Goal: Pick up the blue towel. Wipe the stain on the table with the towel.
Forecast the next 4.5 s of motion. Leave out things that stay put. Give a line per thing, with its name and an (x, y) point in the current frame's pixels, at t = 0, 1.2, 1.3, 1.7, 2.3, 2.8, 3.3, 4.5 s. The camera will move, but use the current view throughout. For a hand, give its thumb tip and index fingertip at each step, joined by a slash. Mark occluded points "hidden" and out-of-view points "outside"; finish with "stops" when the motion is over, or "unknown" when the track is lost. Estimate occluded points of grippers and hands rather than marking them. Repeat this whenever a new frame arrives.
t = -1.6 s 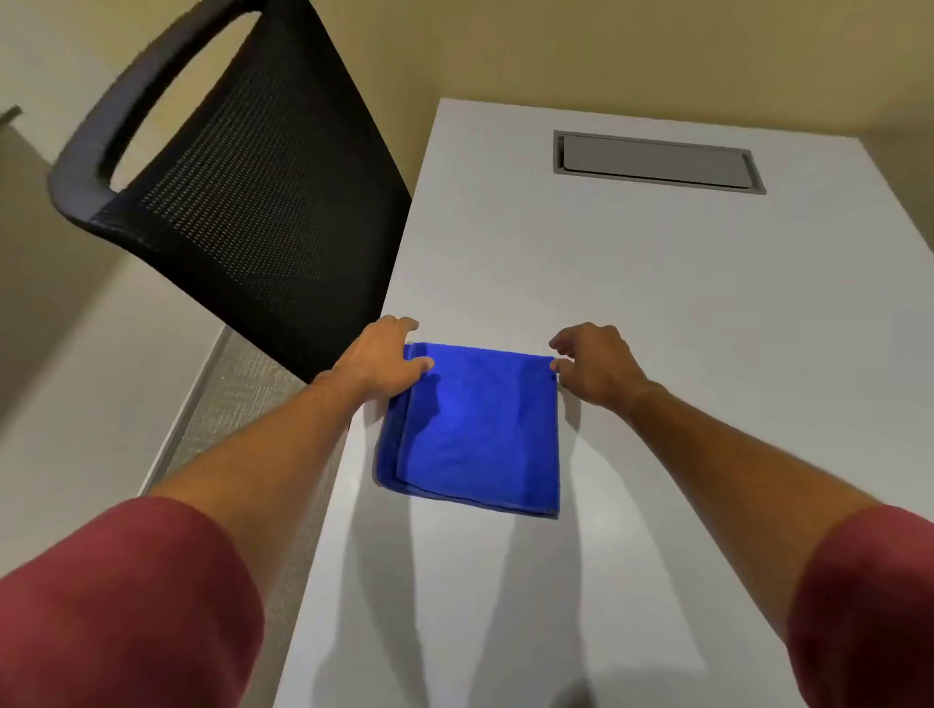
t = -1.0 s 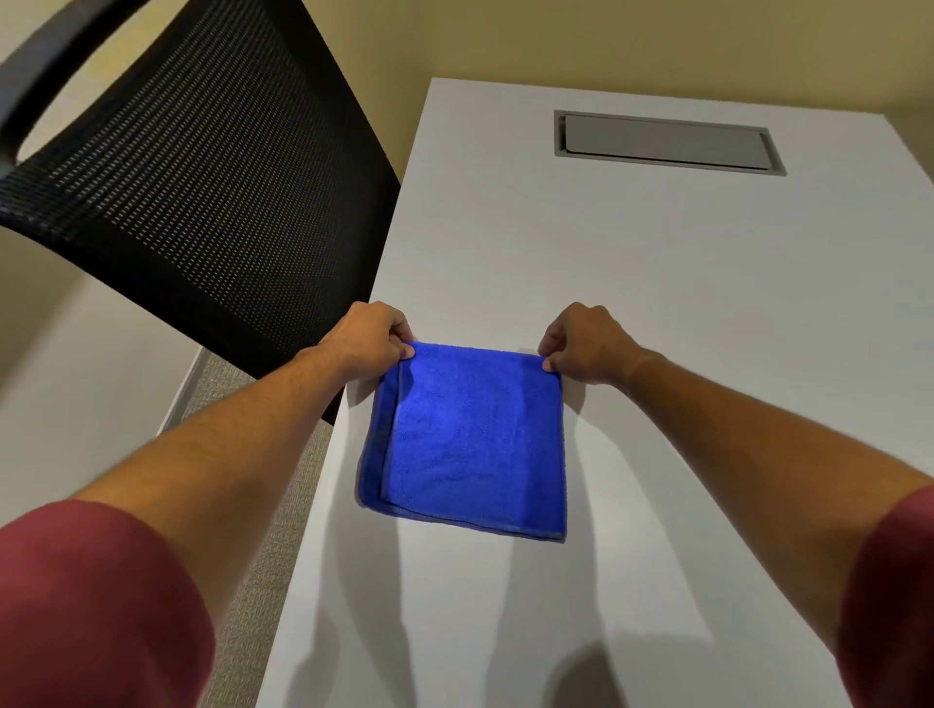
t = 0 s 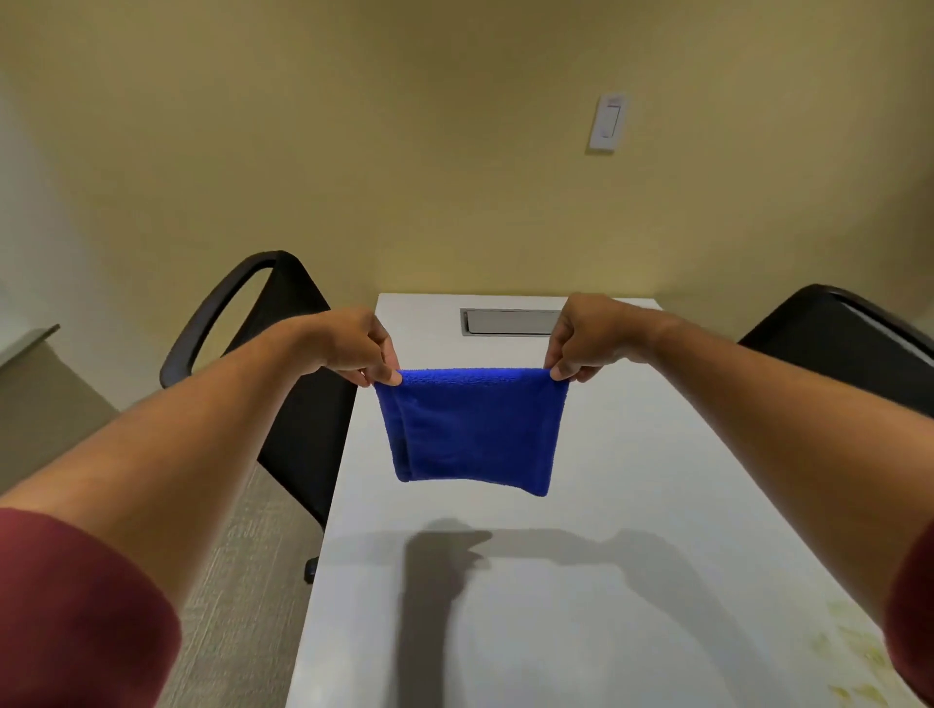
folded blue towel: (473, 426) outside outside outside outside (890, 654) (882, 648) outside
left hand: (394, 383)/(391, 381) outside outside outside outside (793, 569)/(796, 570) (741, 583)/(703, 549) (739, 599)/(703, 559)
right hand: (562, 373)/(554, 374) outside outside outside outside (892, 566)/(890, 569) (845, 627)/(828, 576) (868, 685)/(838, 625)

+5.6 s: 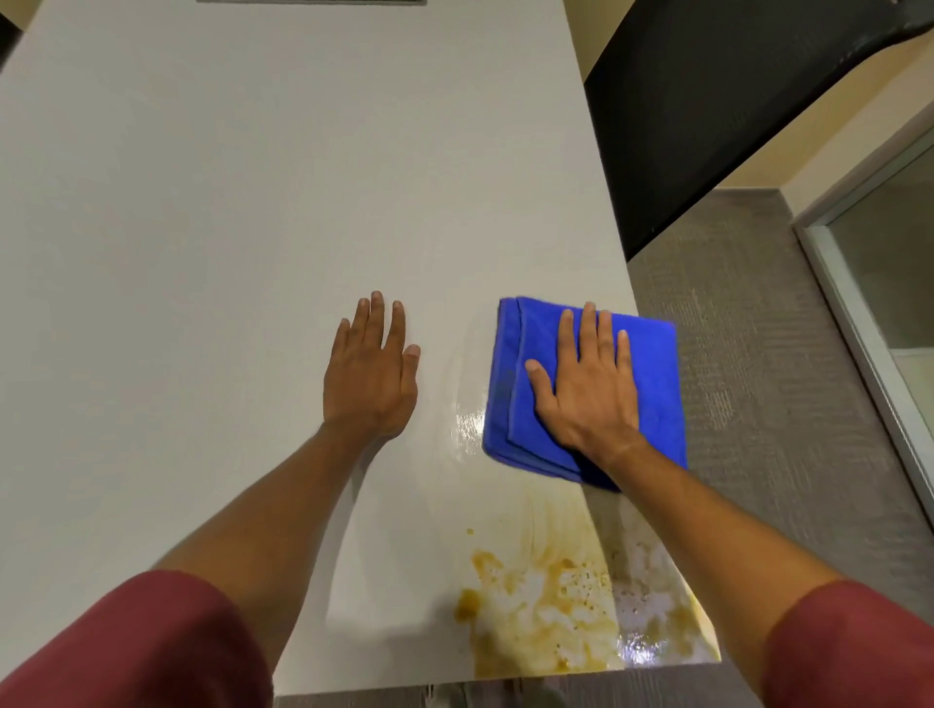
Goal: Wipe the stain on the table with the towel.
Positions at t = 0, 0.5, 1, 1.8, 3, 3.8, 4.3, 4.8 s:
folded blue towel: (584, 394) (581, 452) (559, 481) (523, 608) (635, 570) (613, 370) (615, 378) (646, 564)
left hand: (408, 346)/(389, 303) (392, 431)/(378, 376) (386, 470)/(365, 413) (375, 532)/(358, 471) (400, 475)/(379, 419) (431, 389)/(414, 340) stops
right hand: (537, 363)/(573, 318) (531, 415)/(554, 365) (485, 466)/(514, 398) (445, 607)/(459, 524) (627, 541)/(677, 490) (623, 309)/(629, 299) (627, 333)/(631, 326) (662, 508)/(676, 479)

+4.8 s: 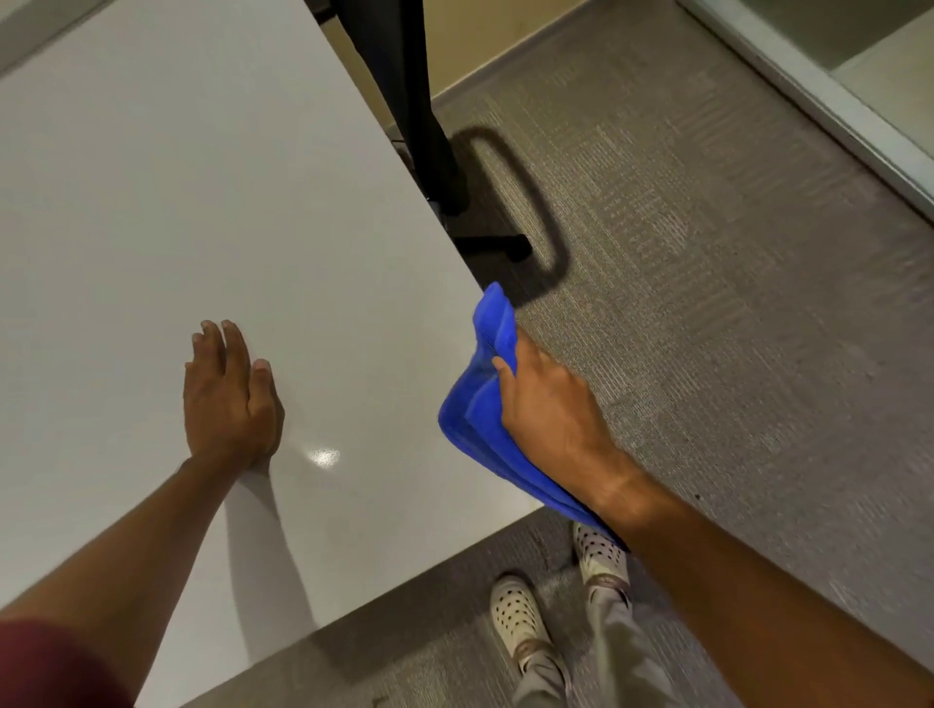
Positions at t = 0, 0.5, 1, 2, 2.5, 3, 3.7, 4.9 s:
folded blue towel: (511, 420) (473, 350) (535, 463) (515, 491) (469, 544) (444, 537) (432, 545) (412, 558)
left hand: (255, 363)/(225, 329) (253, 362)/(225, 327) (255, 364)/(224, 327) (255, 441)/(229, 396) (269, 474)/(232, 422) (269, 472)/(233, 421) (269, 477)/(231, 427) (268, 482)/(233, 428)
right hand: (497, 362)/(515, 327) (460, 300)/(485, 268) (548, 444)/(543, 391) (487, 482)/(591, 452) (476, 522)/(554, 488) (433, 524)/(497, 500) (414, 539)/(473, 520) (418, 548)/(472, 511)

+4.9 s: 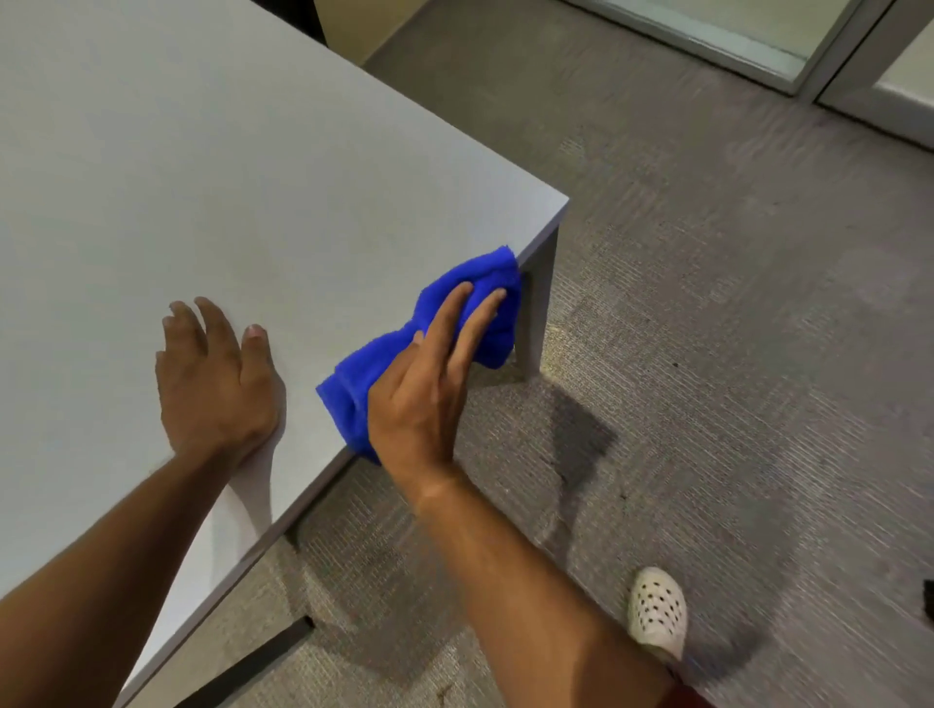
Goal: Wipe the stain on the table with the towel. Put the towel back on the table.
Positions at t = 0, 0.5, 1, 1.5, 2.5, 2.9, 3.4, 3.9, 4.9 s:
folded blue towel: (423, 347) (523, 233) (434, 219) (392, 155) (406, 277) (431, 262) (428, 246) (431, 244) (225, 124)
left hand: (249, 330)/(196, 303) (250, 329)/(199, 304) (245, 324)/(195, 301) (246, 327)/(179, 305) (219, 334)/(145, 322) (251, 333)/(190, 317) (311, 313)/(265, 300) (320, 300)/(322, 296) (71, 189)/(60, 198)
right hand: (427, 332)/(468, 276) (512, 184)/(531, 135) (336, 251)/(337, 193) (325, 193)/(324, 121) (330, 367)/(299, 298) (331, 307)/(359, 232) (331, 195)/(327, 158) (365, 160)/(351, 174) outside

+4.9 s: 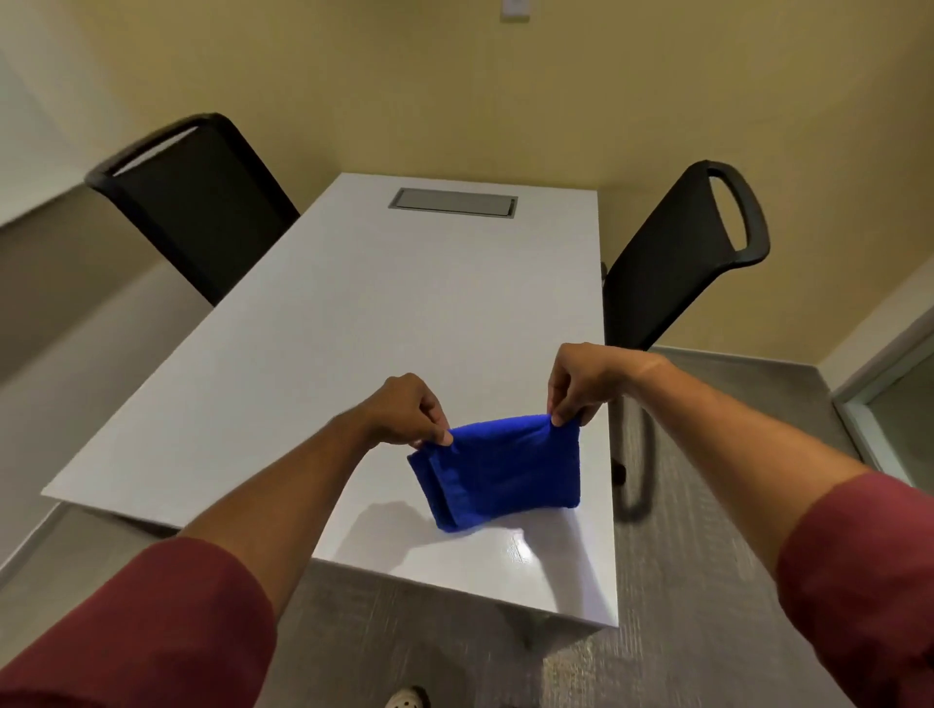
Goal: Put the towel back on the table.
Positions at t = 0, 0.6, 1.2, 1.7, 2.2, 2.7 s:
folded blue towel: (501, 469) (389, 399) (146, 356) (153, 318) (200, 279) (239, 305)
left hand: (443, 442)/(438, 439) (322, 351)/(320, 350) (75, 300)/(60, 297) (98, 267)/(100, 267) (166, 260)/(165, 259) (224, 272)/(220, 268)
right hand: (556, 418)/(551, 417) (456, 330)/(451, 326) (220, 281)/(210, 278) (204, 258)/(201, 257) (245, 259)/(247, 258) (288, 274)/(288, 275)

